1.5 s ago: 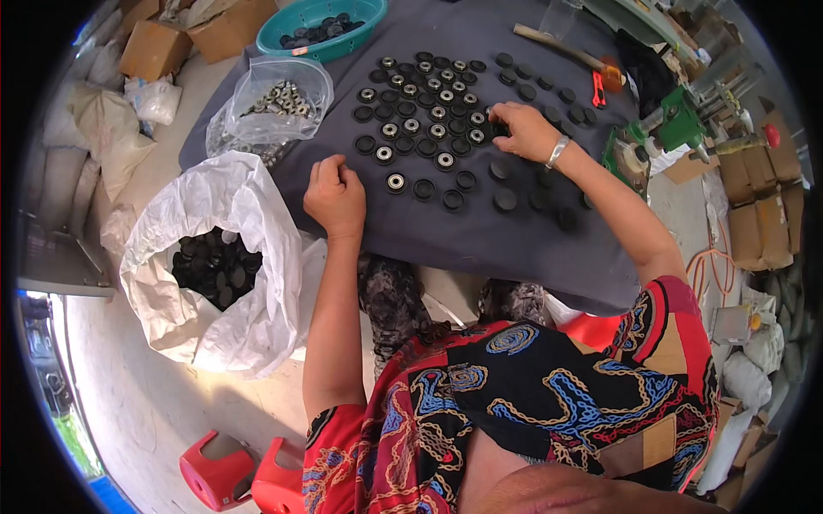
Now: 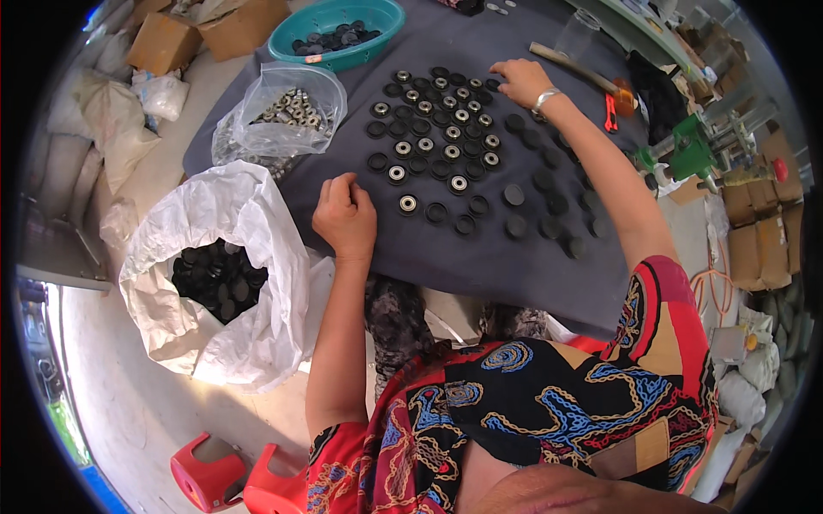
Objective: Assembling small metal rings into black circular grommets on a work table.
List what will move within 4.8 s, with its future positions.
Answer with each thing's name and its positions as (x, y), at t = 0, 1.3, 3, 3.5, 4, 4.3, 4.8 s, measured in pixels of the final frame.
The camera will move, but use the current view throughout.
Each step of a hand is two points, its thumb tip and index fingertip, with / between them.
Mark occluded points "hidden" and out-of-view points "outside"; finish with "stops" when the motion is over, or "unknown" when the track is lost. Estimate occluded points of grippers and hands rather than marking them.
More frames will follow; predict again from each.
black plastic cap: hidden hidden (480, 95) (456, 74) (467, 66) (469, 71) (465, 77)
right hand: (502, 85)/(491, 72) (480, 86)/(476, 75) (481, 105)/(475, 90) (458, 82)/(461, 72) (468, 74)/(461, 63) (472, 81)/(463, 68) (468, 83)/(466, 75)

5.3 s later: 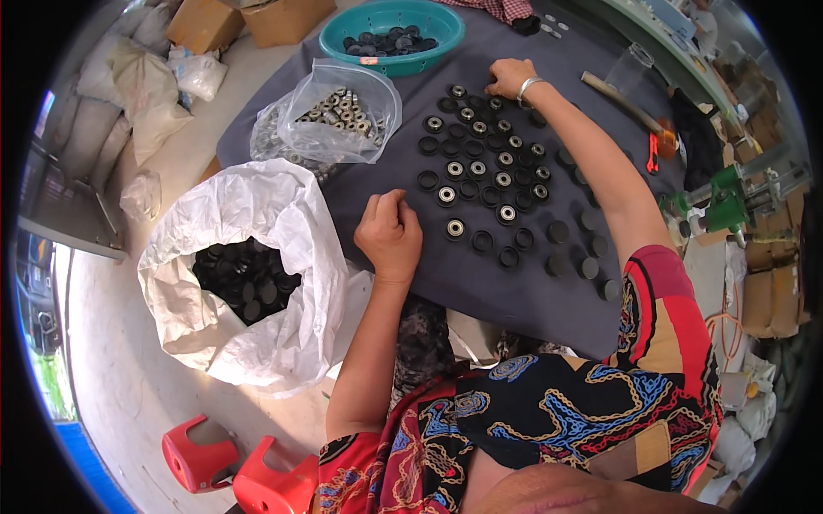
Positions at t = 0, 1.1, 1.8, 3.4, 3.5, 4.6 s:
right hand: (487, 91)/(497, 84) (495, 96)/(492, 89) (500, 79)/(498, 73) (501, 87)/(505, 73) (501, 86)/(506, 73) (513, 101)/(518, 94)

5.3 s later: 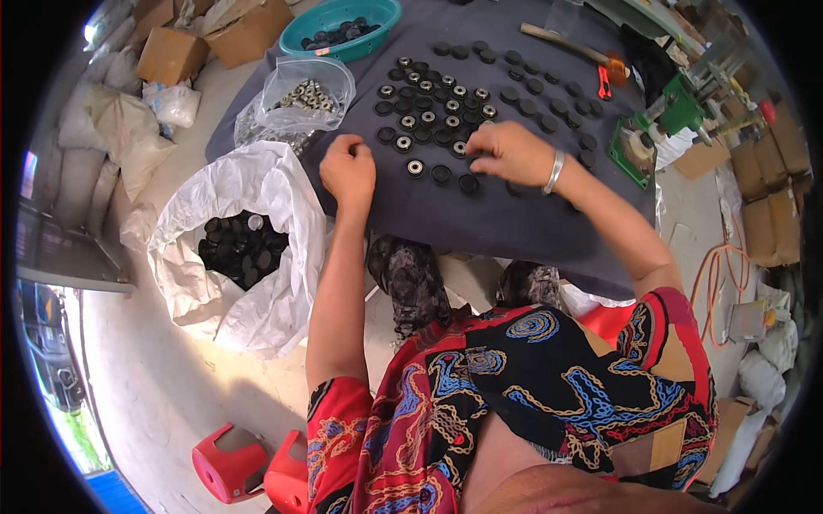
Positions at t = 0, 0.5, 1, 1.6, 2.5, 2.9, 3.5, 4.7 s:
black plastic cap: (468, 184) (463, 185) (471, 195) (482, 88) hidden hidden hidden hidden
right hand: (476, 169)/(471, 154) (469, 198)/(466, 188) (477, 209)/(472, 193) (487, 102)/(477, 84) (472, 104)/(481, 96) (471, 98)/(478, 87) (479, 92)/(474, 79) (496, 116)/(484, 100)

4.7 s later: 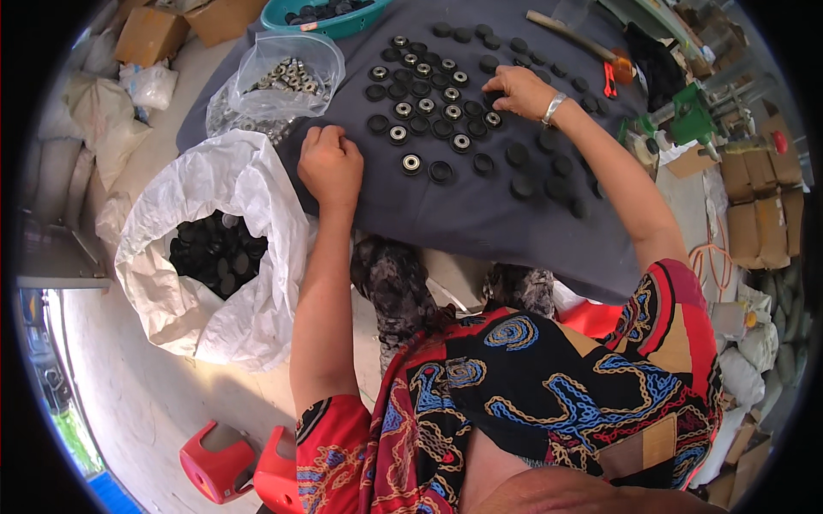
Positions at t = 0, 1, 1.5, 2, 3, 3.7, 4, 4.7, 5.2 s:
black plastic cap: (482, 164) (482, 164) (482, 164) (482, 164) (482, 164) (471, 195) (463, 192) (460, 137) (481, 169)
black grommet with metal ring: (462, 143) (462, 143) (462, 143) (462, 143) (462, 143) (462, 143) (462, 143) (460, 143) (481, 172)
right hand: (497, 108)/(484, 89) (472, 94)/(469, 76) (474, 109)/(468, 95) (496, 124)/(485, 108) (463, 150)/(474, 135) (467, 204)/(462, 185) (474, 198)/(468, 185) (464, 149)/(457, 128) (482, 166)/(484, 146)

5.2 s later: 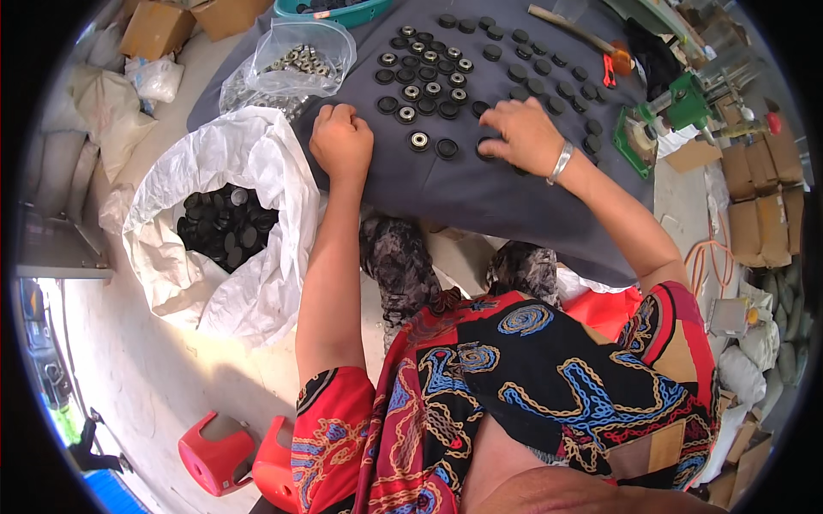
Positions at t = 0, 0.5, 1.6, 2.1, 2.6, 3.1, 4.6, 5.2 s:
black plastic cap: (446, 149) (446, 149) (446, 149) (446, 149) (446, 149) (446, 149) hidden (424, 142)
black plastic cap: (480, 109) hidden (475, 87) (459, 95) (463, 93) (480, 102) hidden hidden
left hand: (352, 118)/(352, 114) (366, 120)/(361, 119) (356, 120)/(355, 115) (354, 121)/(353, 117) (354, 119)/(353, 115) (354, 120)/(354, 115) (369, 119)/(367, 118) (357, 120)/(355, 117)
right hand: (488, 146)/(490, 128) (488, 103)/(479, 84) (478, 103)/(469, 83) (466, 108)/(454, 90) (467, 109)/(461, 88) (478, 115)/(473, 91) (482, 123)/(458, 104) (432, 152)/(415, 131)

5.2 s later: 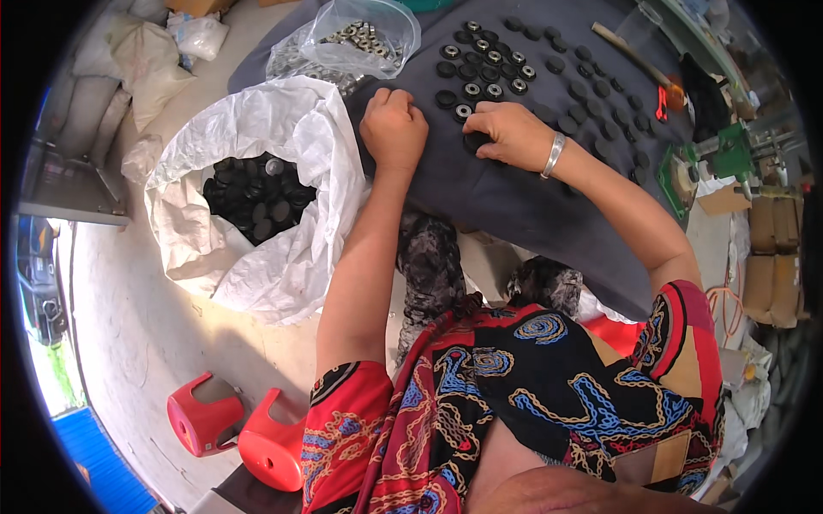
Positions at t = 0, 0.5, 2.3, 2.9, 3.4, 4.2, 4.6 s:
black grommet with metal ring: (463, 112) (463, 112) (447, 121) stops
black plastic cap: hidden hidden hidden hidden (488, 82) (501, 119) (497, 103)
right hand: (483, 153)/(469, 129) (482, 159)/(481, 137) (460, 116)/(460, 98) (485, 97)/(480, 81) (486, 91)/(479, 72) (511, 137)/(511, 122) (496, 118)/(494, 97)

